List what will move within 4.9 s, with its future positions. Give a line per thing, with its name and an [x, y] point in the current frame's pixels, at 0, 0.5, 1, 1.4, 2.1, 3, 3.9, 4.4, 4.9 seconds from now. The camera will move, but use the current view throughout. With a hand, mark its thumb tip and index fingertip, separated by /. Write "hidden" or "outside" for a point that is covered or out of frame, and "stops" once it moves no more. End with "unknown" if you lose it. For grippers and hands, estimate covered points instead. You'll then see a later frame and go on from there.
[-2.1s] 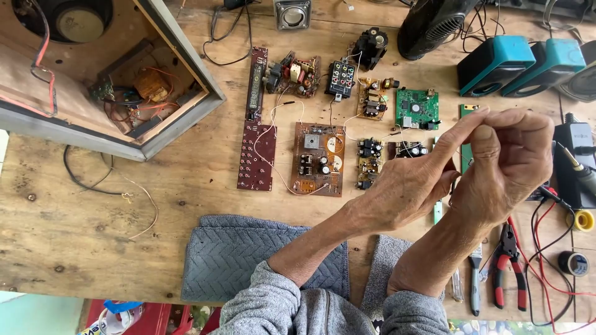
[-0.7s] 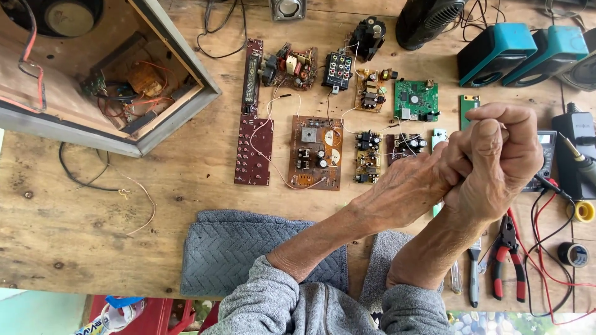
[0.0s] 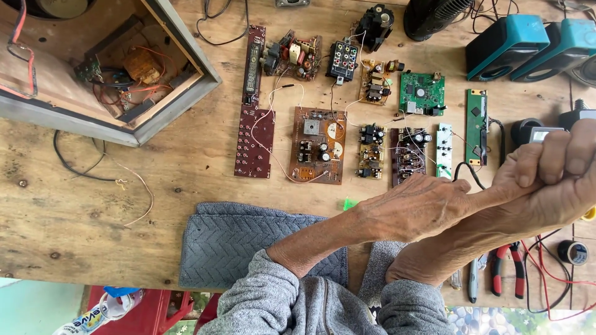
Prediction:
left hand: [479, 213]/[520, 188] [449, 198]/[495, 189] [427, 152]/[424, 152] [454, 133]/[451, 111] [428, 93]/[419, 94] [390, 82]/[377, 111] [431, 95]/[427, 77] [424, 97]/[431, 70] [425, 99]/[441, 78]
right hand: outside/[580, 168] [582, 140]/[560, 171] [415, 130]/[449, 54] [397, 161]/[396, 91] [444, 136]/[441, 101] [395, 126]/[411, 106] [437, 103]/[432, 100] [436, 99]/[433, 101] [431, 102]/[429, 104]

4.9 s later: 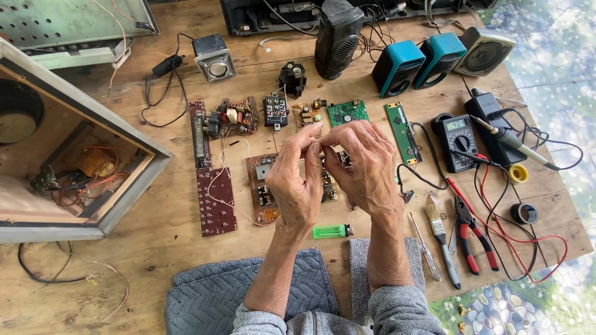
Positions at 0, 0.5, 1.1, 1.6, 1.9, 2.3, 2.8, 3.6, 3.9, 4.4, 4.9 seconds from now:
left hand: [315, 141]/[318, 124] [314, 140]/[317, 122] [326, 144]/[332, 127] [332, 144]/[331, 124] [332, 147]/[328, 139] [332, 146]/[325, 143] [336, 146]/[325, 145] [337, 152]/[327, 150] [338, 152]/[327, 151] [338, 152]/[326, 154] [335, 150]/[324, 149]
right hand: [325, 140]/[321, 143] [323, 142]/[319, 144] [338, 138]/[335, 143] [336, 133]/[338, 133] [329, 136]/[336, 130] [328, 138]/[330, 132] [331, 138]/[332, 128] [331, 143]/[333, 124] stops

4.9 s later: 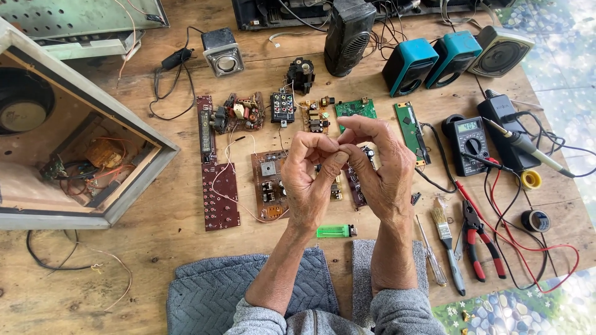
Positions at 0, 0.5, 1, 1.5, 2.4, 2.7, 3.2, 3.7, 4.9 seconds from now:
left hand: [342, 149]/[331, 147] [351, 152]/[339, 150] [355, 158]/[342, 154] [353, 162]/[341, 157] [346, 160]/[368, 146] [341, 165]/[357, 153] [335, 156]/[351, 143] [335, 153]/[351, 145] [335, 145]/[350, 141]
right hand: [340, 140]/[341, 119] [348, 143]/[353, 112] [348, 149]/[361, 108] [346, 152]/[354, 112] [349, 154]/[350, 118] [341, 155]/[342, 116] [329, 147]/[330, 114] [331, 145]/[329, 116] [340, 141]/[334, 116]

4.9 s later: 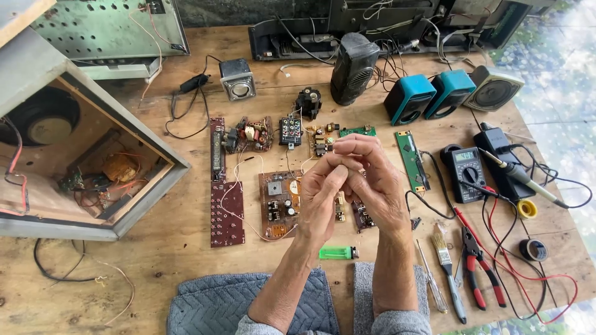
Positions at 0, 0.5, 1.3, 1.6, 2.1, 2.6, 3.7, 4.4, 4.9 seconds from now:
left hand: [343, 168]/[356, 165] [351, 168]/[356, 157] [359, 172]/[364, 162] [361, 174]/[376, 166] [353, 175]/[369, 171] [357, 170]/[368, 166] [353, 171]/[364, 162] [351, 168]/[349, 159] [352, 170]/[350, 162]
right hand: [349, 165]/[344, 142] [360, 162]/[357, 140] [349, 162]/[352, 140] [349, 162]/[352, 139] [347, 165]/[346, 141] [347, 163]/[345, 141] [346, 164]/[344, 141] [343, 161]/[346, 149] [342, 161]/[350, 155]

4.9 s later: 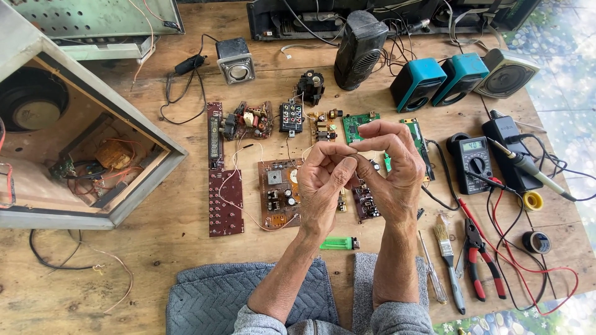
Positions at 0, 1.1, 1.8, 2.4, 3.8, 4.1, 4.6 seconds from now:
left hand: [357, 160]/[355, 152] [357, 160]/[355, 154] [353, 157]/[353, 153] [352, 158]/[352, 154] [328, 147]/[332, 168] [324, 147]/[333, 163] [329, 150]/[338, 159]
right hand: [347, 151]/[355, 145] [347, 153]/[355, 147] [348, 155]/[354, 147] [351, 157]/[355, 147] [337, 161]/[342, 153] stops

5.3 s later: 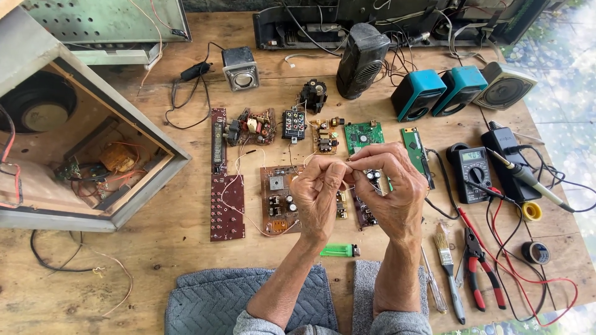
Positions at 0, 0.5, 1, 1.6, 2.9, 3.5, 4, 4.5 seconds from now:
left hand: [341, 163]/[348, 171] [344, 165]/[351, 169] [347, 167]/[353, 172] [353, 168]/[356, 174] [355, 166]/[359, 171] [252, 159]/[220, 127] [213, 168]/[183, 145] [271, 157]/[239, 128]
right hand: [351, 165]/[350, 166] [355, 163]/[352, 168] [359, 161]/[354, 168] [362, 162]/[359, 168] [363, 154]/[359, 154] [550, 182]/outside unknown

